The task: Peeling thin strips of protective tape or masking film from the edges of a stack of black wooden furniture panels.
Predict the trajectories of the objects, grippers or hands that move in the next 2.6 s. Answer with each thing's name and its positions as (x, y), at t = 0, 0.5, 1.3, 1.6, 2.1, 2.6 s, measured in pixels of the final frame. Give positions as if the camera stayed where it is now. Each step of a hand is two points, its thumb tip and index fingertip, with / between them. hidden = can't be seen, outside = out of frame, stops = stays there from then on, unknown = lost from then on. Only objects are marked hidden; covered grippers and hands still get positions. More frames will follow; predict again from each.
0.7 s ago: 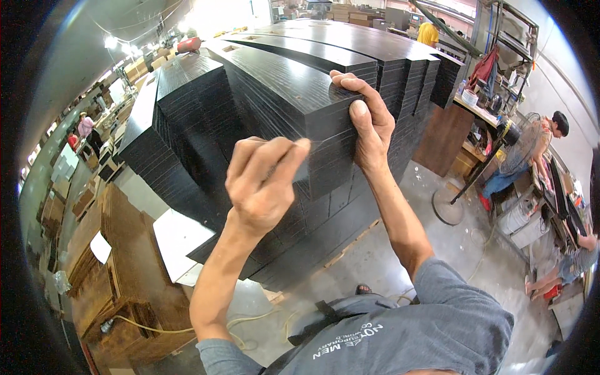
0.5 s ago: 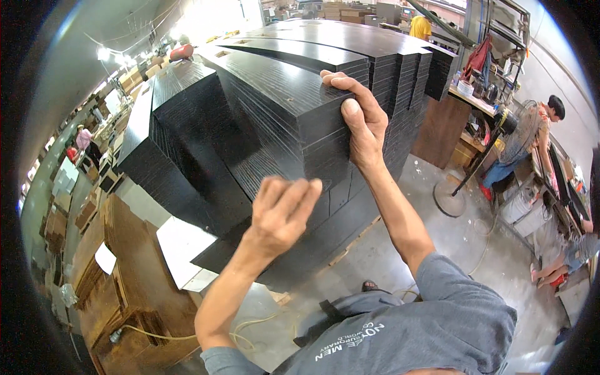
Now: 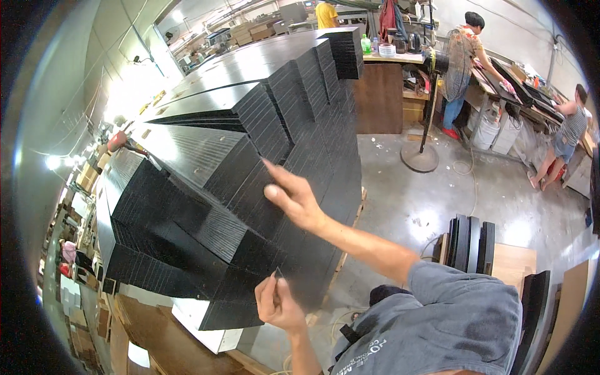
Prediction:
thin shiny gray strip: (278, 273) (295, 264) (276, 252) (249, 237) (229, 220) (233, 225)
left hand: (281, 282)/(275, 275) (290, 276)/(287, 264) (268, 264)/(275, 266) (243, 249)/(256, 254) (217, 226)/(226, 235) (220, 232)/(227, 240)
right hand: (267, 191)/(262, 160) (305, 270)/(302, 259) (286, 234)/(289, 252) (262, 214)/(271, 235) (237, 194)/(244, 216) (238, 201)/(244, 223)

